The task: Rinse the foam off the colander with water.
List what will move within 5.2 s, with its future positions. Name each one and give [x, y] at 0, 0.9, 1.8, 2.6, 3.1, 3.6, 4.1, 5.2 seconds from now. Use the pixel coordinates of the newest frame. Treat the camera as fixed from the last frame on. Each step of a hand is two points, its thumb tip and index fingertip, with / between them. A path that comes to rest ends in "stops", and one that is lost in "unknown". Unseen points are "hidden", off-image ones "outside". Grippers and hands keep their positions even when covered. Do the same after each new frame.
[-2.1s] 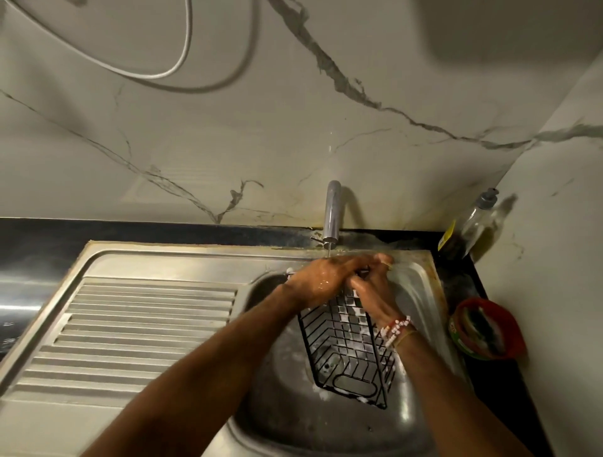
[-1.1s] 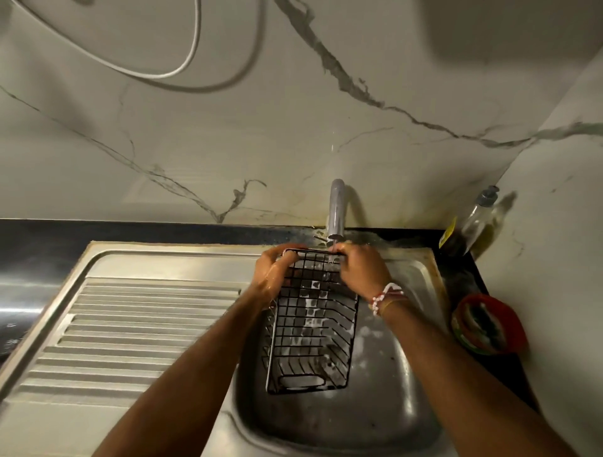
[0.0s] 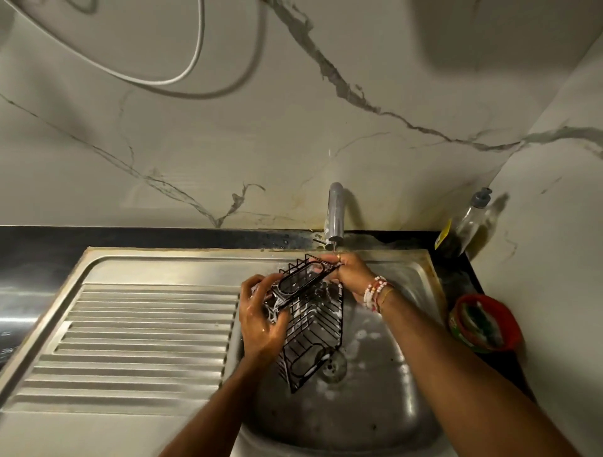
black wire basket colander: [307, 320] [318, 320] [310, 315] [316, 304] [305, 293] [295, 295] [294, 302] [295, 310]
left hand: [289, 310]/[284, 274] [332, 274]/[316, 255] [309, 277]/[290, 252] [311, 263]/[284, 239] [289, 260]/[265, 239] [268, 264]/[249, 246] [268, 273]/[251, 249] [242, 313]/[235, 285]
right hand: [325, 277]/[312, 264] [333, 273]/[316, 251] [312, 265]/[290, 249] [337, 260]/[336, 251] [321, 253]/[322, 245] [319, 256]/[318, 248] [327, 268]/[325, 257] [339, 261]/[330, 249]

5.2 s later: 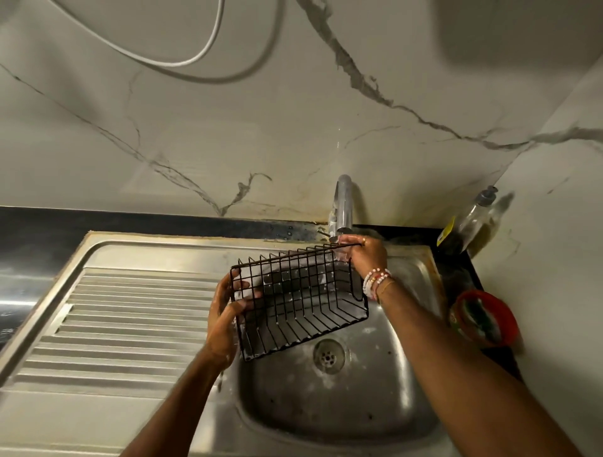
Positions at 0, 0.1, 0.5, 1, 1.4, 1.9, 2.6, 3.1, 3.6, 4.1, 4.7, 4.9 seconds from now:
black wire basket colander: [300, 300] [300, 303] [308, 315] [313, 313] [312, 309] [323, 320] [312, 305] [303, 295] [313, 302] [311, 284] [324, 293] [327, 288]
left hand: [248, 300]/[240, 273] [244, 302]/[243, 278] [252, 278]/[241, 256] [295, 281]/[301, 262] [298, 288]/[289, 259] [327, 286]/[304, 260] [319, 284]/[287, 246] [328, 271]/[288, 237] [342, 275]/[294, 243] [338, 319]/[287, 276] [312, 274]/[292, 245] [293, 265]/[284, 249]
right hand: [344, 253]/[335, 241] [343, 253]/[333, 249] [329, 256]/[324, 257] [313, 278]/[306, 248] [321, 274]/[313, 244] [327, 261]/[305, 240] [330, 261]/[316, 231] [338, 255]/[333, 237] [341, 251]/[327, 252] [348, 238]/[330, 249] [321, 241]/[309, 250] [349, 231]/[344, 229]

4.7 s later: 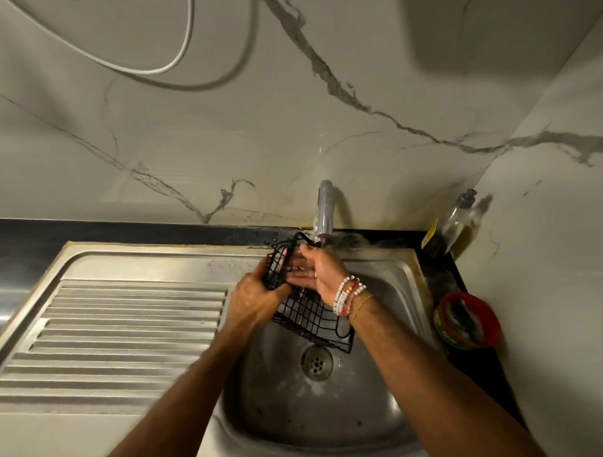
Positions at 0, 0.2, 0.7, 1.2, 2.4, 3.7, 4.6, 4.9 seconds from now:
black wire basket colander: [307, 300] [310, 295] [313, 319] [287, 287] [285, 320] [301, 319] [299, 322] [320, 342]
left hand: [294, 281]/[275, 252] [275, 272]/[267, 256] [272, 280]/[277, 261] [237, 275]/[237, 250] [269, 261]/[256, 250] [269, 295]/[275, 264] [259, 298]/[282, 306] [276, 303]/[290, 316]
right hand: [303, 248]/[291, 257] [332, 236]/[327, 234] [318, 260]/[309, 263] [318, 259]/[315, 256] [330, 253]/[328, 251] [355, 259]/[340, 263] [284, 273]/[302, 259] [305, 244]/[318, 242]

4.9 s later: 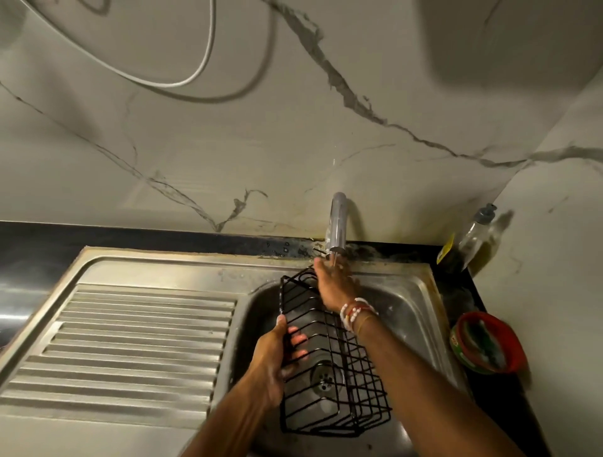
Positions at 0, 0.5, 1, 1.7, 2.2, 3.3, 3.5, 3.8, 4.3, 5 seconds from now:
black wire basket colander: [330, 358] [323, 337] [337, 338] [333, 325] [330, 318] [341, 313] [341, 317] [342, 330] [332, 319] [317, 309]
left hand: [285, 315]/[300, 330] [303, 290]/[310, 316] [349, 267]/[352, 290] [339, 258]/[340, 279] [345, 257]/[340, 278] [293, 248]/[297, 268] [312, 245]/[312, 267] [343, 251]/[341, 271] [300, 298]/[300, 294] [304, 330]/[288, 288]
right hand: [316, 256]/[329, 254] [349, 253]/[341, 275] [350, 264]/[342, 281] [348, 255]/[351, 280] [363, 260]/[369, 275] [401, 286]/[406, 301] [391, 288]/[384, 303] [346, 250]/[338, 273] [375, 261]/[377, 272] [287, 277]/[315, 242]

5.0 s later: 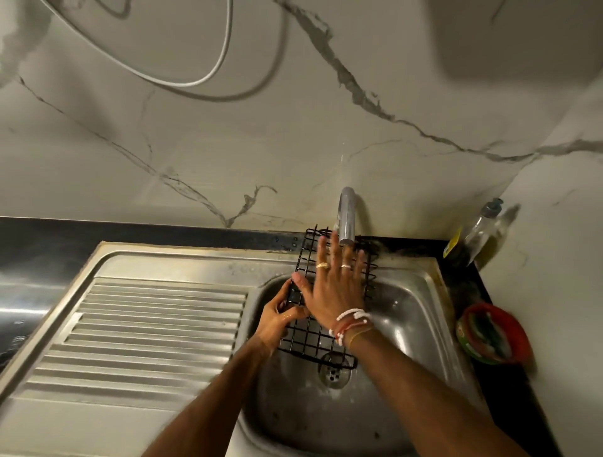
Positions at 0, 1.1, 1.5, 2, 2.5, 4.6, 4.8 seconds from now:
black wire basket colander: [327, 300] [328, 321] [326, 323] [343, 322] [338, 311] [326, 296] [326, 311]
left hand: [314, 319]/[298, 280] [314, 324]/[298, 291] [315, 327]/[299, 290] [314, 358]/[321, 301] [292, 343]/[277, 300] [263, 304]/[271, 299] [267, 309]/[275, 299]
right hand: [298, 269]/[325, 236] [329, 252]/[351, 234] [332, 260]/[354, 238] [356, 256]/[368, 263] [385, 277]/[378, 270] [405, 273]/[364, 283] [382, 256]/[372, 255]

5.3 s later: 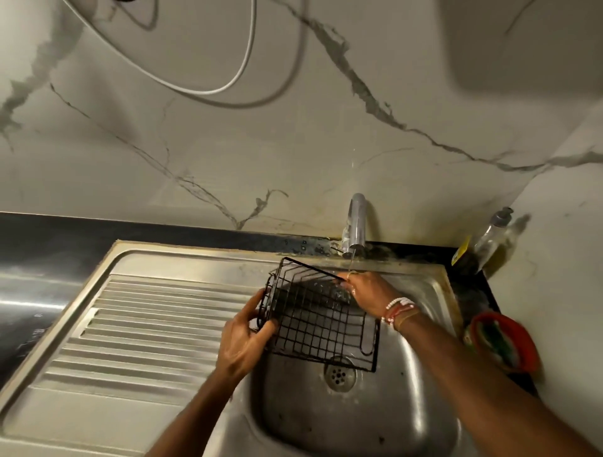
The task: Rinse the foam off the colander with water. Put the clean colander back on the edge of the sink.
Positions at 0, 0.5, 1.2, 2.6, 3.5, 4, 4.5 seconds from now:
black wire basket colander: [320, 315] [308, 324] [307, 329] [321, 310] [335, 303] [355, 335] [268, 323]
left hand: [277, 317]/[267, 283] [309, 286]/[283, 246] [298, 329]/[275, 285] [271, 311]/[272, 281] [296, 320]/[283, 273] [301, 375]/[298, 337] [244, 388]/[226, 360]
right hand: [341, 283]/[335, 275] [332, 259]/[314, 255] [325, 284]/[328, 281] [328, 254]/[328, 249] [397, 278]/[388, 292] [412, 331]/[410, 320] [332, 305]/[337, 282]

